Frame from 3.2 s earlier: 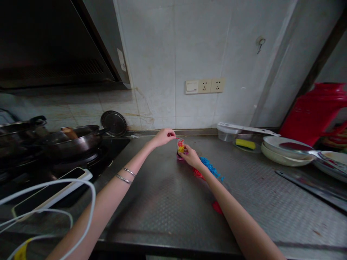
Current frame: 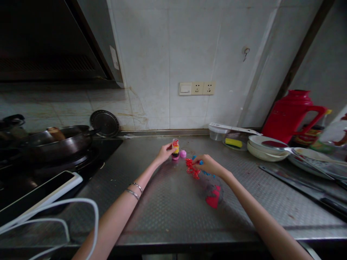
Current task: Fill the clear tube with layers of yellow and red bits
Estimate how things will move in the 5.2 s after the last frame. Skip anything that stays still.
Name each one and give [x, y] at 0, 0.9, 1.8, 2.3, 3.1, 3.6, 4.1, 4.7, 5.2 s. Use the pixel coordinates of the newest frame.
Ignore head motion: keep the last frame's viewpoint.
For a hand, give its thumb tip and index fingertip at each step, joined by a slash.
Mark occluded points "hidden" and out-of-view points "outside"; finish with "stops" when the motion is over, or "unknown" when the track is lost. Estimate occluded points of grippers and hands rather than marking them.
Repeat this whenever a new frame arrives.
pinch of red bits: [194, 163] [182, 135] hidden hidden hidden hidden hidden hidden hidden
pinch of red bits: hidden hidden hidden hidden hidden [189, 160] [188, 159] [189, 154] [178, 136]
right hand: [195, 166]/[192, 166] [181, 134]/[180, 134] [172, 137]/[176, 143] unknown

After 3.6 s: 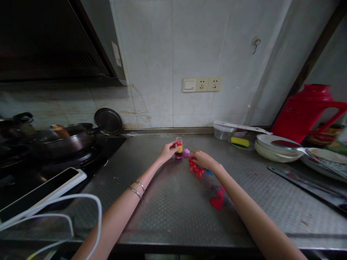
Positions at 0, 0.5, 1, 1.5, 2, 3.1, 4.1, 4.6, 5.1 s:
pinch of red bits: [192, 159] [192, 158] [193, 153] [181, 134] [179, 137] hidden hidden hidden hidden
right hand: [193, 160]/[191, 161] [194, 159]/[190, 160] [194, 153]/[191, 152] [183, 134]/[180, 133] [180, 138]/[178, 137] [173, 135]/[178, 141] [195, 159]/[190, 158] [193, 163]/[188, 162] [192, 166]/[189, 167]

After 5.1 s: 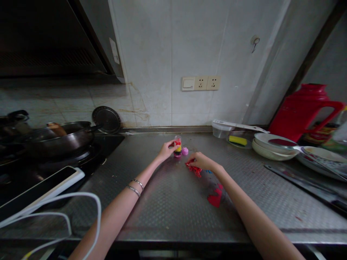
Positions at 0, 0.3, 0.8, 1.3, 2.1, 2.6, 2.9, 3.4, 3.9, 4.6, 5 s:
pinch of red bits: [189, 164] [189, 163] [190, 161] [189, 155] [178, 136] [178, 138] hidden hidden hidden hidden hidden
right hand: [190, 164]/[187, 166] [190, 163]/[186, 164] [191, 160]/[187, 160] [190, 156]/[187, 156] [179, 136]/[176, 136] [176, 131]/[180, 140] [173, 136]/[177, 139] [190, 143]/[188, 143] [196, 171]/[189, 160] [198, 167]/[191, 169] [198, 167]/[191, 168]

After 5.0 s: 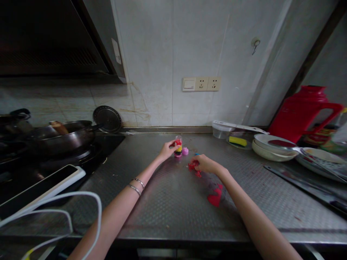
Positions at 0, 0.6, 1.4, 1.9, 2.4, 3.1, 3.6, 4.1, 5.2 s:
pinch of red bits: [193, 165] [191, 157] [179, 136] [179, 137] hidden hidden hidden hidden hidden
left hand: [179, 146]/[179, 141] [179, 146]/[179, 142] [180, 146]/[181, 142] [180, 146]/[181, 142] [180, 146]/[181, 141] [180, 146]/[180, 141] [181, 149]/[180, 142] [181, 153]/[179, 142] [169, 155]/[169, 156]
right hand: [198, 167]/[191, 168] [195, 160]/[189, 157] [180, 137]/[177, 137] [176, 131]/[181, 139] [177, 131]/[182, 140] [187, 132]/[186, 138] [193, 147]/[192, 153] [196, 149]/[195, 154] [194, 151]/[194, 157]

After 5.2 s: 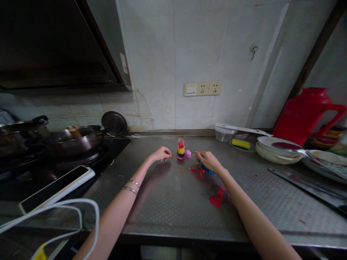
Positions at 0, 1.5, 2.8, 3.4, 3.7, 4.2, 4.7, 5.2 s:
pinch of red bits: [192, 169] [192, 169] [192, 169] [193, 170] [193, 170] [193, 169] [192, 170] [183, 139]
left hand: [172, 157]/[172, 158] [181, 146]/[177, 138] [188, 163]/[184, 163] [194, 172]/[195, 172] [191, 172]/[195, 173] [191, 171]/[193, 172] [191, 171]/[192, 171] [183, 139]/[184, 140]
right hand: [197, 153]/[197, 160] [202, 163]/[198, 162] [203, 165]/[196, 164] [206, 175]/[198, 171] [204, 174]/[197, 170] [203, 171]/[198, 171] stops

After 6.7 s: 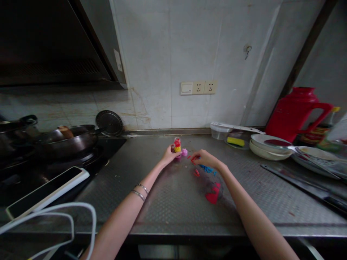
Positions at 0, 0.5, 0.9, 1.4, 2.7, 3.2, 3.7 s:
pinch of red bits: [192, 158] [193, 150] [180, 134] [177, 139] hidden hidden hidden
right hand: [196, 162]/[190, 161] [195, 153]/[191, 151] [183, 135]/[179, 134] [179, 139]/[176, 139] [187, 161]/[181, 161] [181, 167]/[177, 164] [183, 164]/[178, 164]

